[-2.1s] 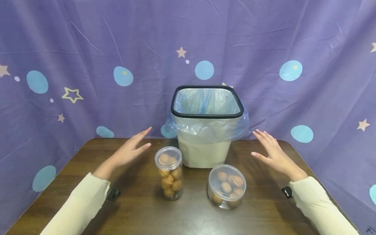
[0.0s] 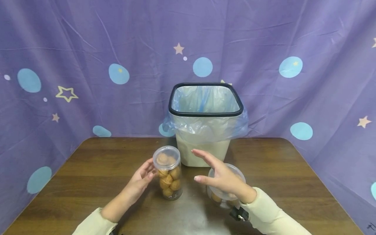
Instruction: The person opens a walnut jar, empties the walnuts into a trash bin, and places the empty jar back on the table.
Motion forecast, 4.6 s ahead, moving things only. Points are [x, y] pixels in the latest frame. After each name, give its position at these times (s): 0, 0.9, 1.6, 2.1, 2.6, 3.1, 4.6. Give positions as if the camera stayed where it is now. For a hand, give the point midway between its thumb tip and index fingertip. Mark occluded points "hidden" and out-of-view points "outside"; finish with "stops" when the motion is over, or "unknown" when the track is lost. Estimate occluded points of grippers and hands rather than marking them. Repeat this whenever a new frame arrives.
tall clear plastic jar of walnuts: [169, 176] [169, 176] [169, 177] [169, 177] [169, 178] [170, 179] [180, 174]
clear screw lid of the tall jar: [166, 157] [166, 157] [167, 157] [166, 157] [166, 157] [168, 157] [198, 152]
left hand: [152, 166] [160, 174] [162, 177] [163, 177] [165, 181] [166, 180] [173, 174]
right hand: [190, 163] [170, 153] [164, 156] [163, 156] [161, 157] [163, 157] [193, 152]

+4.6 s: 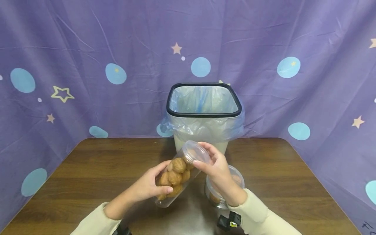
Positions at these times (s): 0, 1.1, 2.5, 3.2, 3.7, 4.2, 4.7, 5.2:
tall clear plastic jar of walnuts: [178, 176] [185, 175] [188, 172] [187, 173] [187, 174] [185, 181] [184, 179] [185, 175]
clear screw lid of the tall jar: [196, 153] [208, 154] [211, 157] [210, 157] [211, 159] [212, 161] [210, 159] [209, 159]
left hand: [171, 175] [182, 174] [182, 174] [181, 174] [181, 176] [181, 179] [180, 179] [179, 175]
right hand: [191, 153] [204, 153] [205, 155] [205, 156] stops

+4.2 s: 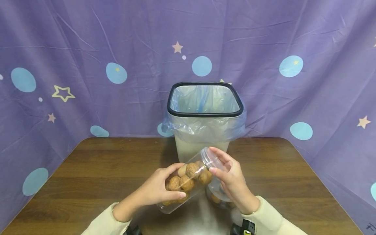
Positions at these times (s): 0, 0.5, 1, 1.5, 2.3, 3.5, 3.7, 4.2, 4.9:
tall clear plastic jar of walnuts: [186, 181] [185, 179] [186, 175] [186, 174] [186, 174] [185, 181] [184, 182] [183, 186] [183, 189]
clear screw lid of the tall jar: [213, 161] [211, 160] [210, 159] [209, 159] [209, 159] [210, 162] [210, 163] [211, 166] [214, 168]
left hand: [182, 179] [181, 179] [180, 175] [179, 175] [179, 175] [180, 180] [181, 181] [180, 184] [180, 188]
right hand: [205, 158] [204, 157] [206, 158] [207, 163] [206, 161] [205, 163] [205, 163] [206, 166] [208, 169]

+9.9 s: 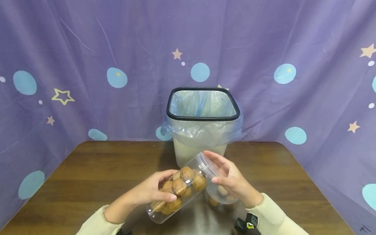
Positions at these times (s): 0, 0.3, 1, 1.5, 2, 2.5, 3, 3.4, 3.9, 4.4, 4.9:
clear screw lid of the tall jar: [208, 166] [208, 167] [205, 163] [207, 160] [207, 160] [206, 160] [206, 161] [207, 162] [208, 162] [205, 159] [204, 159]

